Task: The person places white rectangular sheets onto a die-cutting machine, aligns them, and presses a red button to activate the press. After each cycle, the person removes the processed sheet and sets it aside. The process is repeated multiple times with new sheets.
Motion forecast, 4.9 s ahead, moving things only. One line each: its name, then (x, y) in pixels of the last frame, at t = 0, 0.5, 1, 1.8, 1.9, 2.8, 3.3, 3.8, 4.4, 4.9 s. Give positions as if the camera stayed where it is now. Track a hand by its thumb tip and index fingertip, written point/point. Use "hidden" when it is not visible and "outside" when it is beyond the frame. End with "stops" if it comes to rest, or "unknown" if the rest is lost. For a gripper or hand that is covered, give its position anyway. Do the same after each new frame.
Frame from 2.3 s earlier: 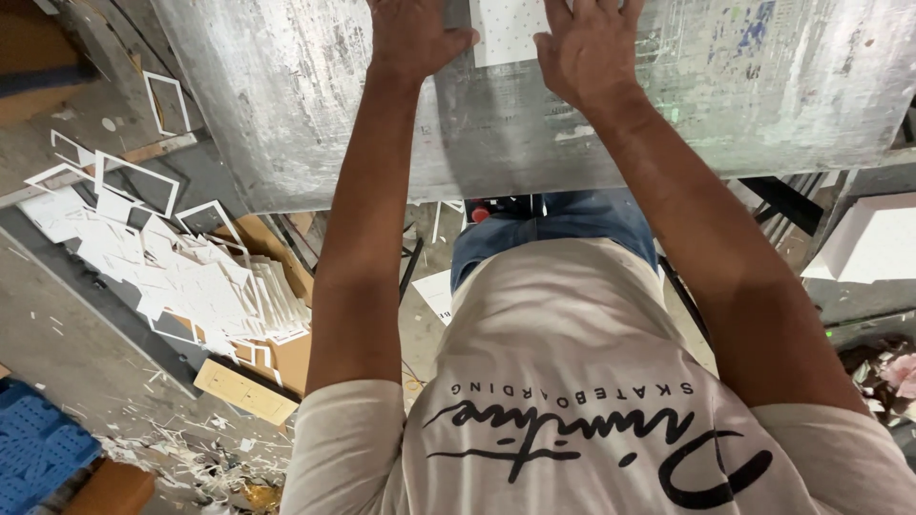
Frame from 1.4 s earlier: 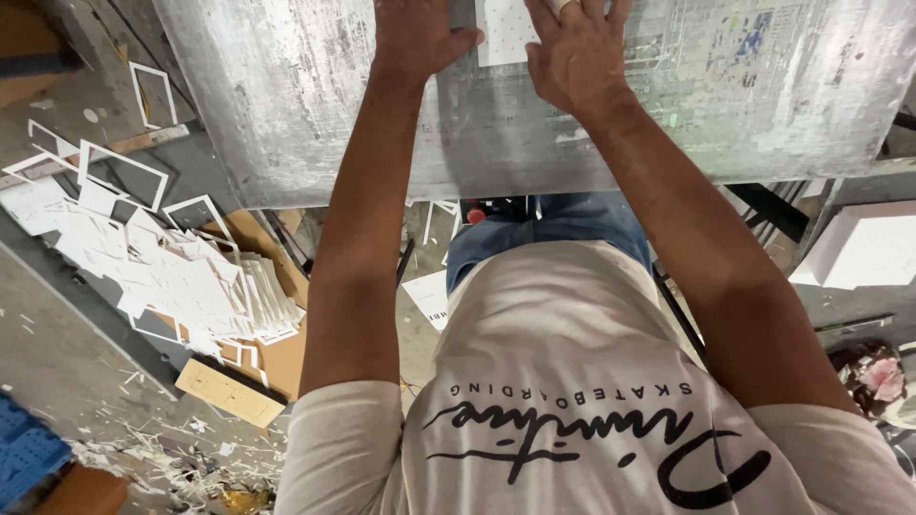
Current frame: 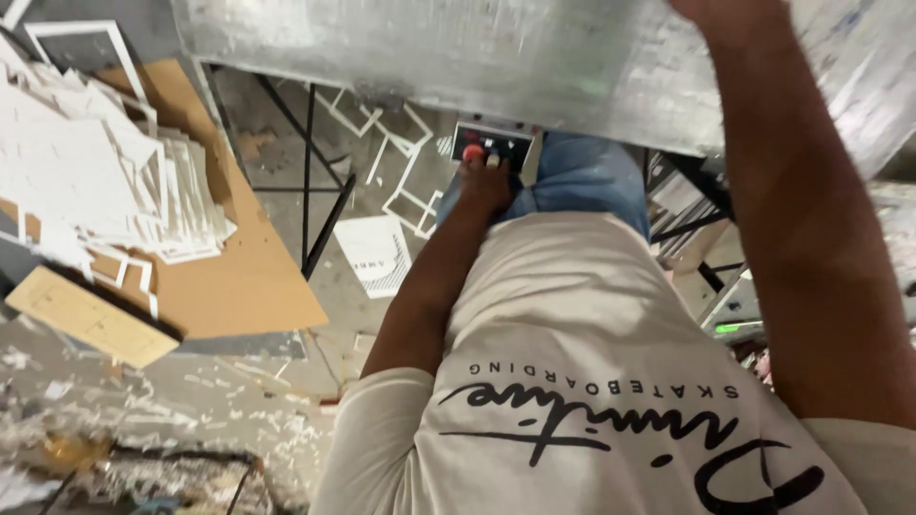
left hand: (507, 181)/(505, 159) (505, 191)/(503, 174) (464, 185)/(456, 176) (456, 164)/(453, 157) (463, 159)/(455, 164) (617, 69)/(621, 53) outside outside outside outside

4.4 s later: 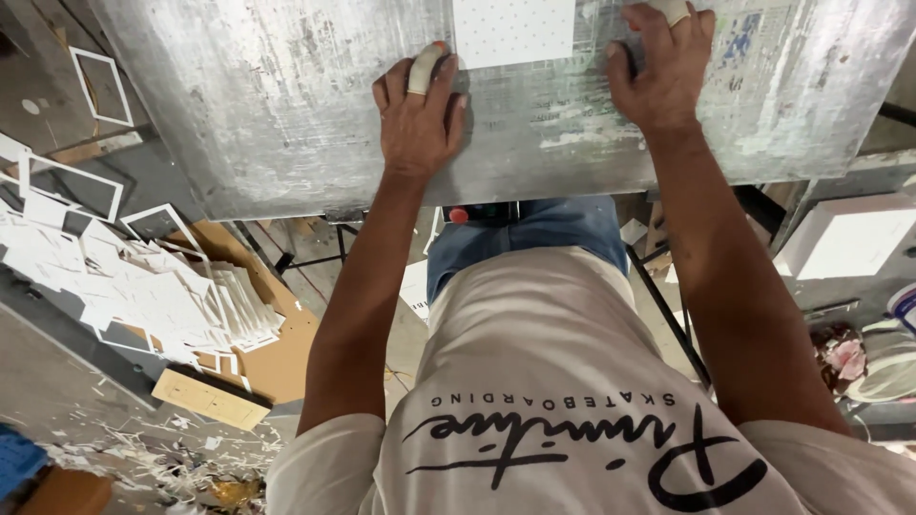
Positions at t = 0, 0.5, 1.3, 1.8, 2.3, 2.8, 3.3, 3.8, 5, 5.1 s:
left hand: (462, 101)/(451, 64) (460, 100)/(451, 64) (460, 107)/(449, 69) (459, 109)/(450, 71) (459, 108)/(450, 71) (456, 105)/(445, 72) (461, 113)/(446, 67) (492, 191)/(485, 154) (484, 61)/(478, 43) (481, 59)/(481, 46)
right hand: (626, 52)/(630, 20) (626, 52)/(629, 22) (626, 63)/(623, 29) (626, 60)/(623, 28) (624, 63)/(624, 30) (627, 63)/(625, 31) (631, 51)/(636, 26) (679, 177)/(679, 174) (599, 48)/(594, 38) (599, 45)/(594, 42)

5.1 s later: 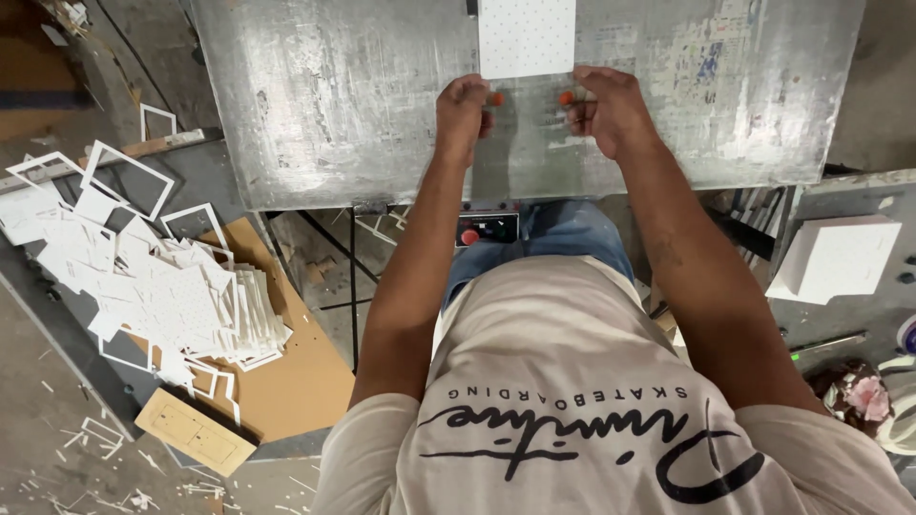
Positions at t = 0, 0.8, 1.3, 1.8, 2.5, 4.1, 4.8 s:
white dotted sheet: (527, 30) (526, 27) (531, 39) (523, 70) (364, 155) (208, 373) hidden
left hand: (484, 85)/(485, 78) (484, 66)/(484, 79) (494, 74)/(487, 85) (485, 104)/(476, 114) (390, 183)/(386, 193) (231, 360)/(240, 364) (384, 263)/(376, 255)
right hand: (580, 71)/(576, 73) (574, 56)/(583, 66) (573, 67)/(578, 55) (568, 103)/(576, 87) (446, 142)/(445, 126) unknown

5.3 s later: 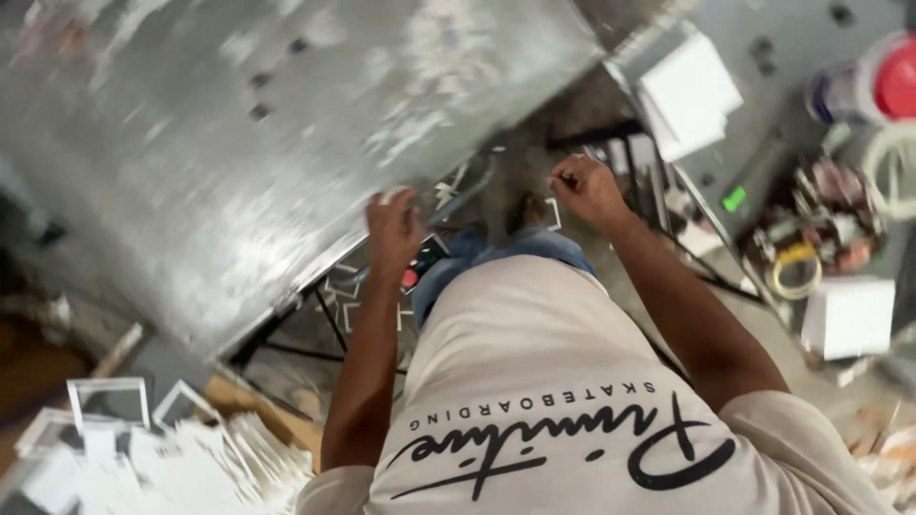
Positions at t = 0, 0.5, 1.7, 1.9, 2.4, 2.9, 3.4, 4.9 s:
white dotted sheet: (691, 89) (691, 89) (720, 46) (724, 54) (521, 24) (376, 85) (299, 33) (328, 26)
left hand: (415, 209)/(412, 192) (426, 136)/(422, 110) (418, 107)/(415, 76) (414, 113)/(414, 80) (433, 134)/(424, 104) (356, 148)/(347, 123) (294, 114)/(272, 93) (232, 42)/(238, 42)
right hand: (546, 179)/(555, 176) (723, 176)/(731, 173) (697, 96)/(708, 78) (775, 71)/(777, 55) (573, 40)/(569, 31) (419, 115)/(407, 99) (356, 68)/(337, 52) (383, 58)/(364, 45)

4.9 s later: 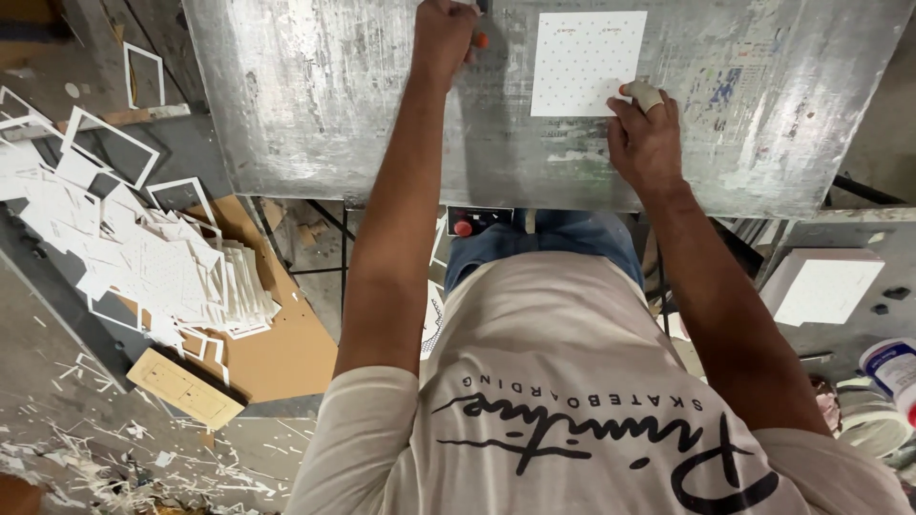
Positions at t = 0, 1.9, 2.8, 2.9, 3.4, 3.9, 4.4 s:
white dotted sheet: (587, 64) (593, 62) (538, 24) stops
left hand: (471, 9)/(476, 10) outside (487, 93)/(478, 67) (492, 88)/(482, 64) (488, 71)/(482, 67) stops
right hand: (617, 121)/(610, 103) (621, 120)/(619, 102) (572, 72)/(567, 56) stops

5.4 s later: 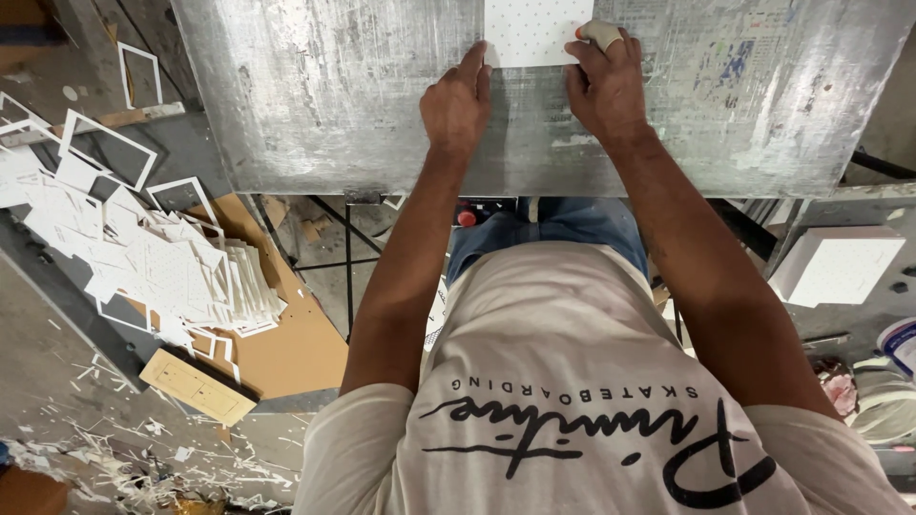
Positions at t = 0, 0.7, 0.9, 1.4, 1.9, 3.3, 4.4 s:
white dotted sheet: (538, 20) (539, 21) (539, 21) (540, 18) (535, 12) (545, 29) (569, 6)
left hand: (484, 68)/(477, 43) (486, 68)/(479, 44) (485, 67)/(479, 44) (485, 69)/(479, 46) (446, 151)/(450, 132) (473, 37)/(518, 5) (560, 24)/outside
right hand: (573, 66)/(571, 49) (577, 70)/(567, 43) (578, 70)/(566, 38) (581, 71)/(571, 35) (568, 62)/(575, 26) (580, 54)/(578, 6) (661, 149)/(665, 149)

